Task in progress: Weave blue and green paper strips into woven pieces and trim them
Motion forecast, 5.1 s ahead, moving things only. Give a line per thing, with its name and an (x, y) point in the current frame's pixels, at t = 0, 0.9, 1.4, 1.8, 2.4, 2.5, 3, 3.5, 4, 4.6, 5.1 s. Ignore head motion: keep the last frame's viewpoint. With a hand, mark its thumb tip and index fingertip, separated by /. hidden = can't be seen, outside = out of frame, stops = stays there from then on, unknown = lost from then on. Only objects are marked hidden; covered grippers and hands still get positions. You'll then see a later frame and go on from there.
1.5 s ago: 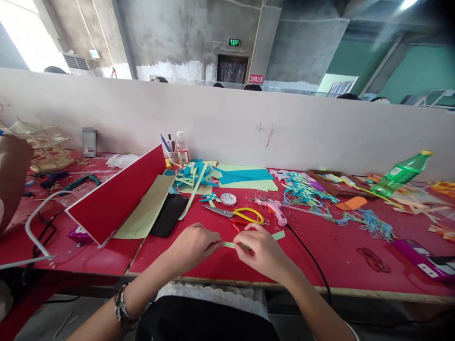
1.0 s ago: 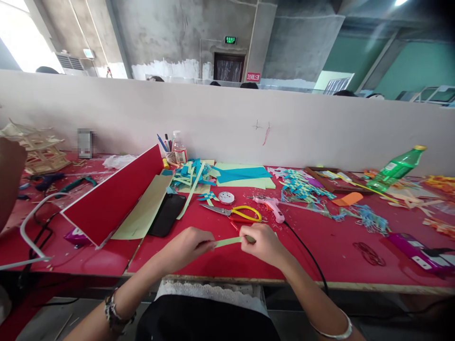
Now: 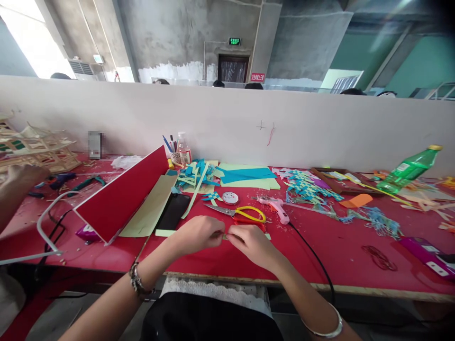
light green paper strip: (223, 237) (214, 214) (223, 253) (218, 246) (223, 232) (226, 234) (221, 241) (223, 243) stops
left hand: (214, 236)/(215, 241) (216, 211)/(222, 205) (237, 219)/(231, 227) (233, 214)/(234, 224) (232, 200)/(237, 215) (231, 201)/(234, 216) (224, 197)/(222, 206) (226, 197)/(224, 208) (227, 198)/(228, 211) (226, 197)/(228, 212) (225, 196)/(225, 209)
right hand: (230, 235)/(232, 245) (238, 233)/(240, 248) (229, 201)/(232, 200) (221, 194)/(220, 198) (229, 190)/(227, 197) (229, 193)/(230, 201) (224, 198)/(225, 207) (225, 199)/(227, 208) stops

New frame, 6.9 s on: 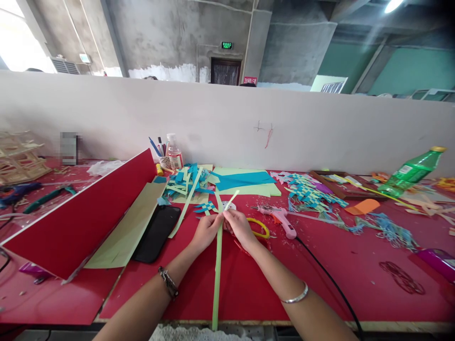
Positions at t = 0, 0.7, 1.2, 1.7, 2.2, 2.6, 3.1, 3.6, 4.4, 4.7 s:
light green paper strip: (218, 260) (220, 256) (222, 247) (226, 245) (222, 242) (220, 238) (219, 235) (217, 233) (218, 228) (221, 224)

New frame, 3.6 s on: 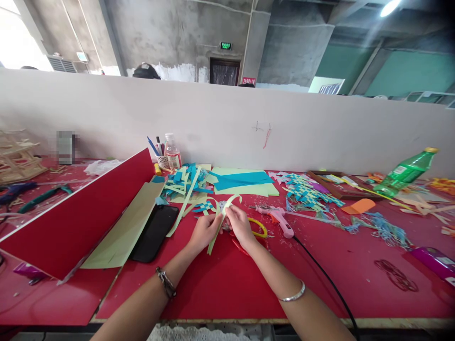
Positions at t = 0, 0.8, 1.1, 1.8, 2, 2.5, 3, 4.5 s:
light green paper strip: (215, 233) (216, 227) (219, 224) (226, 206) (228, 205) (228, 204) (230, 208) (221, 217)
light green paper strip: hidden hidden hidden (209, 201) (219, 205) (210, 199) (215, 201) (205, 199)
left hand: (223, 214)/(221, 232) (220, 211)/(219, 229) (221, 212)/(222, 229) (217, 209)/(219, 224) (222, 213)/(225, 230) (216, 208)/(218, 228) (214, 207)/(217, 226) (208, 203)/(212, 203)
right hand: (225, 208)/(228, 219) (220, 213)/(226, 222) (224, 209)/(227, 218) (222, 211)/(228, 221) (226, 207)/(229, 218) (223, 212)/(227, 220) (220, 213)/(223, 222) (225, 230)/(226, 234)

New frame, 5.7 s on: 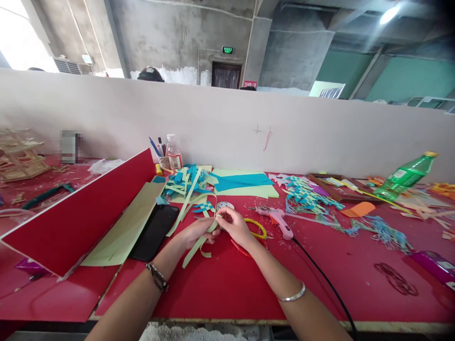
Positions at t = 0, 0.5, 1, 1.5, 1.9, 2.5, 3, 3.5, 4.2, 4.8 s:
light green paper strip: (200, 242) (224, 210) (230, 206) (239, 206) (240, 205) (242, 208) (242, 209) (235, 203) (225, 202) (229, 202)
left hand: (222, 219)/(220, 229) (221, 216)/(223, 226) (215, 208)/(213, 217) (218, 209)/(217, 215) (218, 210)/(217, 216) (219, 213)/(215, 216) (219, 213)/(221, 220) (216, 210)/(218, 217) (209, 207)/(211, 213) (208, 207)/(211, 213)
right hand: (218, 216)/(217, 215) (232, 204)/(232, 201) (233, 203)/(233, 206) (228, 207)/(227, 207) (231, 205)/(230, 211) (227, 208)/(226, 206) (227, 207)/(227, 207) (230, 205)/(228, 207) (246, 197)/(244, 196) (252, 195)/(247, 196)

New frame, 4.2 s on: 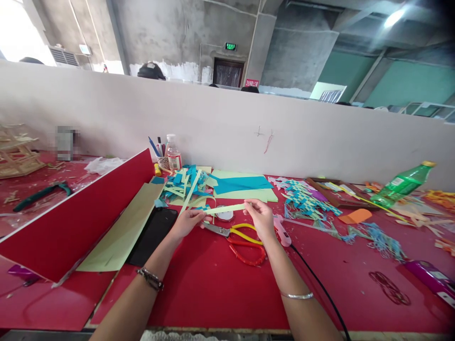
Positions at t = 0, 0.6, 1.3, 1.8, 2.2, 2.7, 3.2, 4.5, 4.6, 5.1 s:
light green paper strip: (226, 208) (229, 209) (227, 209) (212, 256) stops
light green paper strip: (214, 200) (214, 200) (214, 200) (211, 195) (208, 191) (219, 198) (229, 204) (220, 236) (220, 235) (218, 244)
left hand: (209, 213)/(211, 218) (208, 213)/(211, 219) (204, 231)/(206, 234) (197, 248)/(203, 234) (201, 253)/(204, 238) (197, 211)/(197, 198) (229, 215)/(226, 223) (216, 240)/(214, 248) (213, 240)/(211, 249) (216, 246)/(215, 251)
right hand: (246, 203)/(245, 202) (253, 202)/(248, 202) (250, 200)/(245, 204) (200, 208)/(196, 208) (212, 196)/(205, 196) (224, 194)/(220, 194) (234, 199)/(232, 194) (227, 234)/(228, 243) (229, 231)/(231, 242) (217, 249)/(219, 256)

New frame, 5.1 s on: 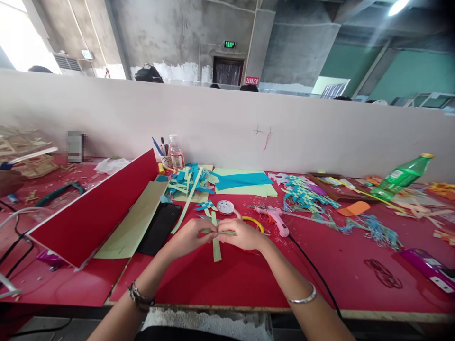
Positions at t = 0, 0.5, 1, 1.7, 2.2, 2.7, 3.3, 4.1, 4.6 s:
light green paper strip: (219, 234) (219, 236) (216, 230) (215, 232) (215, 227) (215, 224) (218, 221) stops
left hand: (216, 234)/(216, 239) (215, 236)/(212, 240) (214, 234)/(212, 238) (211, 229)/(212, 231) (210, 226)/(211, 219) (210, 220)/(211, 226) (200, 213)/(202, 221) (190, 210)/(192, 215) (189, 209)/(192, 214)
right hand: (217, 237)/(220, 244) (217, 240)/(221, 237) (220, 228)/(221, 232) (218, 230)/(223, 237) (216, 231)/(218, 236) (216, 229)/(216, 234) (225, 229)/(224, 230) (236, 224)/(233, 228) (241, 225)/(240, 235)

